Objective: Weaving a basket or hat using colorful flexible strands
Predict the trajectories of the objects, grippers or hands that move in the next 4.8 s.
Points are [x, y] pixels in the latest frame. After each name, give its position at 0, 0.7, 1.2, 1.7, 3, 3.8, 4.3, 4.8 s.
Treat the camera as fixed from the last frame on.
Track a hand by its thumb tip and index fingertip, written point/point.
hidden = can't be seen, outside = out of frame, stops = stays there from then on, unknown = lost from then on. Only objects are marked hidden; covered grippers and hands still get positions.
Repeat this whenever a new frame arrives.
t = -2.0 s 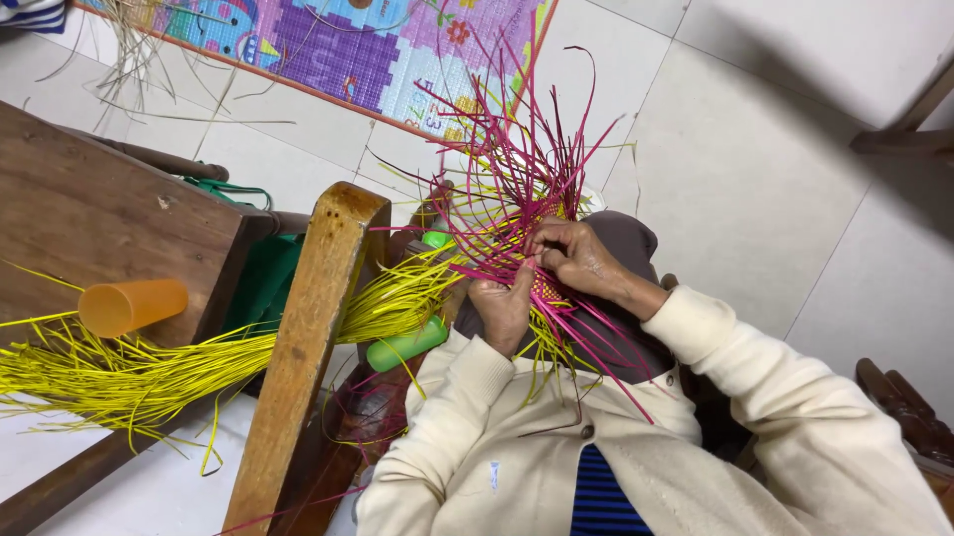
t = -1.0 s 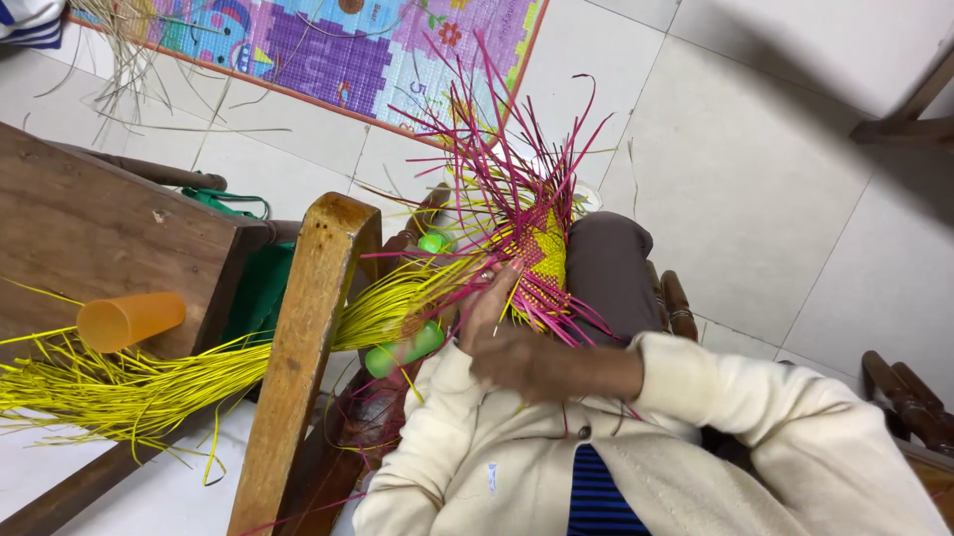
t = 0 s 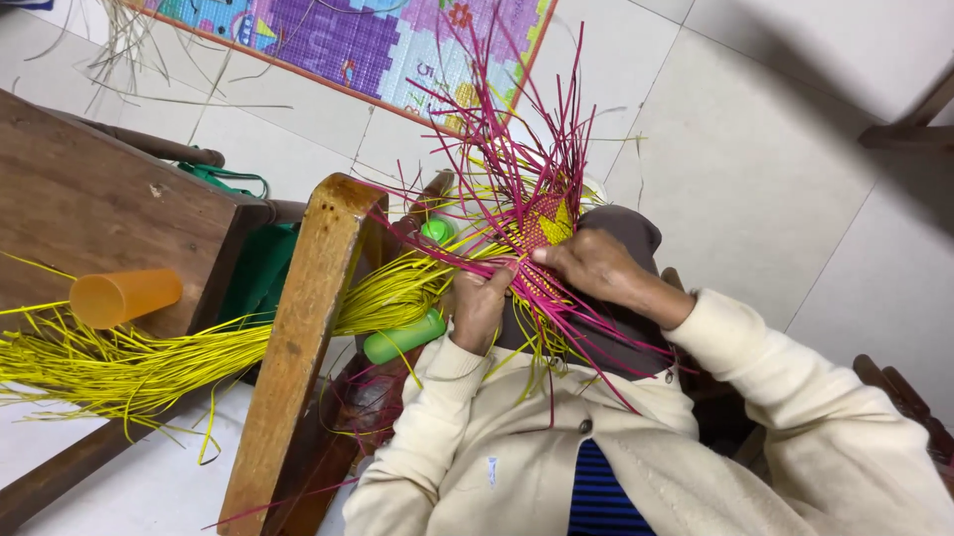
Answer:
right hand: [537, 251]/[568, 275] [510, 211]/[500, 236] [530, 266]/[533, 279] [518, 251]/[517, 249] [502, 225]/[506, 244] [530, 271]/[532, 252] [543, 266]/[528, 265] [517, 239]/[514, 241]

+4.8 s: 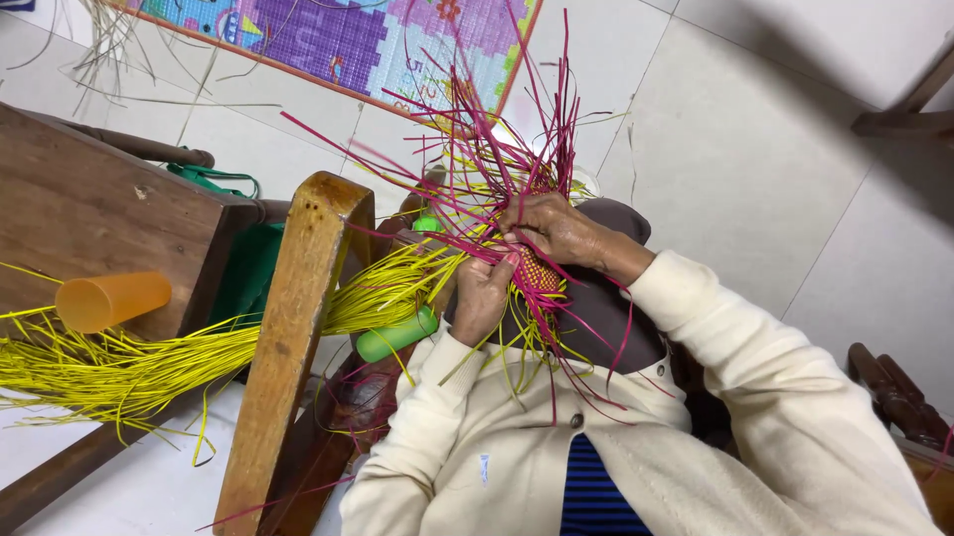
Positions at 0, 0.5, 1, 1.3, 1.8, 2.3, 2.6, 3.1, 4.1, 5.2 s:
pink and yellow woven basket with loose strands: [532, 246] [532, 231] [529, 231] [526, 230] [526, 230] [540, 219] [535, 224] [531, 228] stops
left hand: [512, 260]/[523, 255] [512, 249]/[519, 257] [505, 265]/[502, 269] [485, 278]/[488, 276] [491, 276]/[489, 278] [509, 257]/[514, 255] [486, 283]/[487, 291] [482, 275]/[492, 277] [502, 286]/[506, 287] [511, 279]/[518, 279]
right hand: [506, 235]/[503, 237] [544, 282]/[535, 287] [518, 273]/[522, 268] [518, 272]/[520, 266] [499, 261]/[498, 259] [518, 253]/[522, 248] [507, 269]/[516, 268] [505, 262]/[505, 261] [500, 288]/[491, 281] [517, 274]/[517, 270]

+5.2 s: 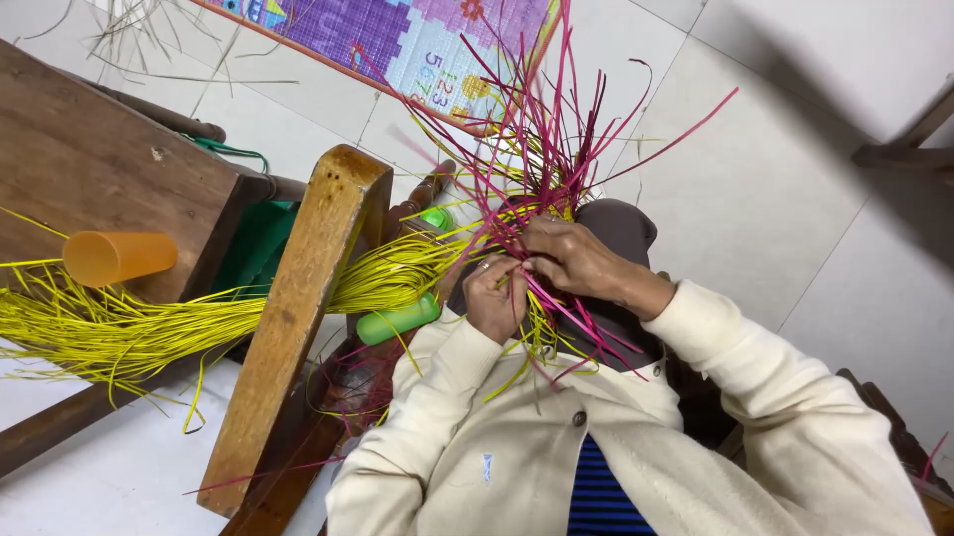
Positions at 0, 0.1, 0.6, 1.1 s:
right hand: [526, 261]/[526, 257] [534, 272]/[537, 275] [525, 248]/[525, 248] [540, 244]/[537, 252]

